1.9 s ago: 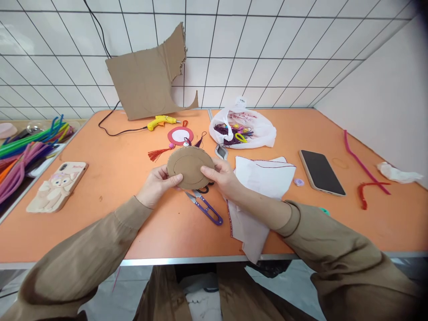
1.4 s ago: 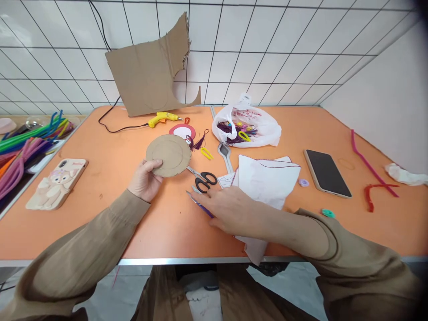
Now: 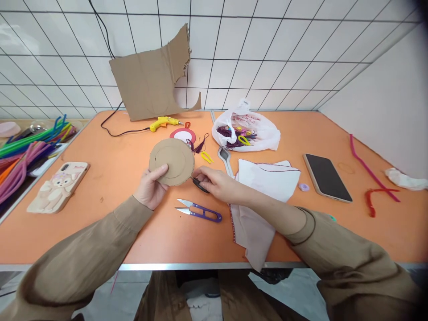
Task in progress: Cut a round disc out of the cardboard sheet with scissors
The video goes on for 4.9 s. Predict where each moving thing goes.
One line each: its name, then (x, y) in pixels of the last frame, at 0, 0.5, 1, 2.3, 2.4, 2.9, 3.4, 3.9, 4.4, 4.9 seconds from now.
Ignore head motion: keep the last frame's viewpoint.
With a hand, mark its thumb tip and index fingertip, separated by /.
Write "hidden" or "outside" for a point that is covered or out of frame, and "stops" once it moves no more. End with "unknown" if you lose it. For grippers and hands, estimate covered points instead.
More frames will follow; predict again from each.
black-handled scissors: (197, 181) (199, 185) (201, 165) (203, 168) (203, 168) (201, 170) (200, 171) stops
left hand: (170, 164)/(169, 154) (174, 170)/(173, 156) (168, 165)/(164, 151) (169, 167)/(163, 147) (169, 168)/(162, 147) (169, 167)/(164, 148) (170, 168)/(164, 150) (169, 168)/(163, 151) (174, 171)/(169, 155) (172, 170)/(167, 154)
right hand: (201, 183)/(191, 178) (194, 191)/(192, 189) (204, 176)/(192, 166) (200, 183)/(200, 165) (200, 182)/(199, 165) (198, 184)/(197, 174) (197, 185)/(197, 179) (199, 185)/(195, 179) (199, 187)/(202, 183) (199, 184)/(200, 182)

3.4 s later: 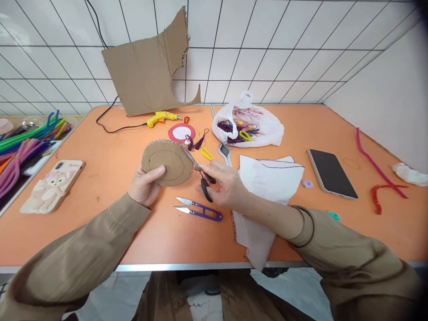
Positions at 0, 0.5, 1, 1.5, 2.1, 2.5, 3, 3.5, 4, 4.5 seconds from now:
round cardboard disc: (167, 163) (167, 163) (171, 166) (169, 166) (171, 167) (172, 169) (172, 169) (170, 169) (174, 173) (173, 173)
left hand: (167, 166)/(161, 147) (166, 166)/(160, 148) (171, 169)/(166, 152) (169, 168)/(164, 151) (171, 169)/(168, 158) (173, 170)/(169, 157) (173, 170)/(170, 158) (170, 170)/(168, 158) (175, 174)/(174, 161) (174, 174)/(173, 162)
right hand: (196, 183)/(196, 177) (198, 183)/(194, 177) (198, 185)/(202, 181) (198, 182)/(199, 180) (201, 186)/(195, 179) (199, 187)/(198, 181) (198, 187)/(200, 181) (198, 187)/(201, 185) (201, 189)/(205, 186) (199, 188)/(201, 184)

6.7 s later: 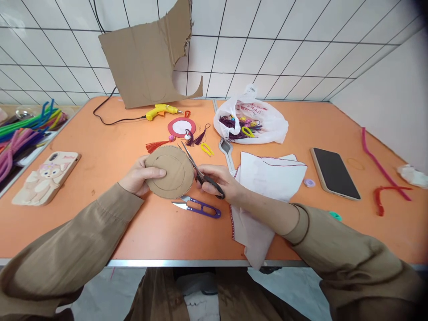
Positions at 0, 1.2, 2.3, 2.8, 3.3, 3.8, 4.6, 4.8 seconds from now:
round cardboard disc: (169, 172) (169, 153) (172, 155) (171, 155) (173, 158) stops
black-handled scissors: (199, 173) (205, 158) (201, 162) (202, 165) stops
left hand: (169, 172)/(173, 161) (172, 160)/(172, 145) (174, 162)/(173, 156) (174, 162)/(171, 157) (174, 164)/(174, 158) (174, 165)/(174, 159) stops
right hand: (198, 186)/(194, 182) (199, 174)/(196, 162) (197, 177)/(194, 169) (197, 177)/(196, 171) (198, 177)/(195, 169) (199, 178)/(197, 171) stops

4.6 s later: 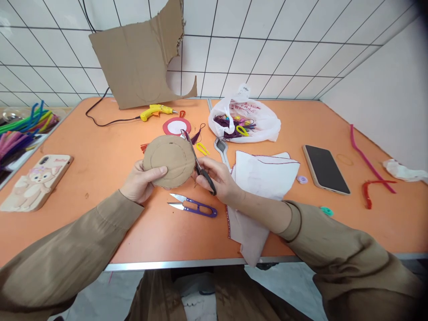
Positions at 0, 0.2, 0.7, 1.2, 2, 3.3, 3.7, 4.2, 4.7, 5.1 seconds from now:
round cardboard disc: (169, 161) (168, 161) (165, 161) (163, 161) (163, 164) (164, 169) (161, 169) stops
black-handled scissors: (199, 165) (199, 166) (197, 167) (196, 167) (197, 170) (195, 171) (195, 172) stops
left hand: (170, 168)/(170, 163) (170, 168)/(169, 162) (166, 167)/(165, 158) (163, 165)/(162, 157) (163, 170)/(163, 159) (163, 176)/(166, 163) (160, 175)/(162, 164) stops
right hand: (194, 178)/(194, 173) (195, 179)/(192, 172) (194, 179)/(194, 174) (193, 180)/(192, 175) (194, 182)/(193, 177) (192, 184)/(191, 178) (193, 185)/(191, 181) (192, 186)/(189, 180) (192, 186)/(191, 182) (188, 185)/(187, 177)

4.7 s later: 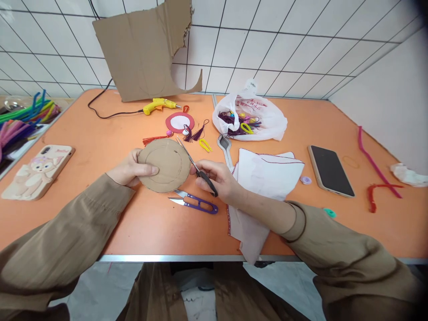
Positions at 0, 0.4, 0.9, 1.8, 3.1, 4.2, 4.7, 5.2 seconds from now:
round cardboard disc: (164, 165) (163, 164) (159, 160) (176, 166) (176, 164) (167, 150) stops
black-handled scissors: (197, 169) (194, 169) (202, 158) (203, 157) (205, 154) (198, 161) stops
left hand: (161, 171)/(166, 158) (160, 169)/(165, 157) (152, 164)/(160, 148) (170, 163)/(177, 156) (179, 168)/(180, 153) (166, 151)/(163, 138) (168, 152)/(163, 139) (167, 152)/(165, 143)
right hand: (194, 181)/(193, 177) (190, 181)/(189, 173) (204, 167)/(192, 162) (193, 169)/(192, 158) (193, 167)/(195, 157) (194, 173)/(190, 165) (193, 174)/(192, 168) (192, 175)/(194, 170)

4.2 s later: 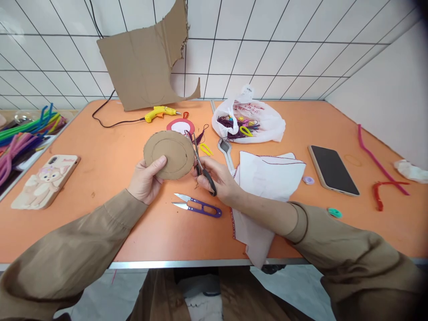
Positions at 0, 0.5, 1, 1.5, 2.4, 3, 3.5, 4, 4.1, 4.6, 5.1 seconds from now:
round cardboard disc: (169, 155) (171, 157) (170, 158) (169, 158) (168, 159) (170, 160) (169, 161) (168, 161) (168, 161) (171, 163) (176, 171)
left hand: (169, 156)/(165, 144) (171, 157)/(165, 145) (170, 157)/(167, 149) (169, 157)/(164, 147) (168, 158)/(165, 146) (170, 159)/(167, 147) (169, 159)/(165, 147) (167, 158)/(164, 146) (169, 159)/(165, 148) (171, 161)/(167, 146) (177, 169)/(176, 159)
right hand: (196, 177)/(192, 169) (196, 178)/(195, 173) (194, 179)/(196, 174) (195, 179)/(195, 174) (198, 179)/(194, 174) (197, 181)/(199, 175) (196, 180)/(197, 177) (194, 180)/(200, 179) (195, 180)/(198, 177) (196, 178)/(197, 176) (193, 177)/(195, 165)

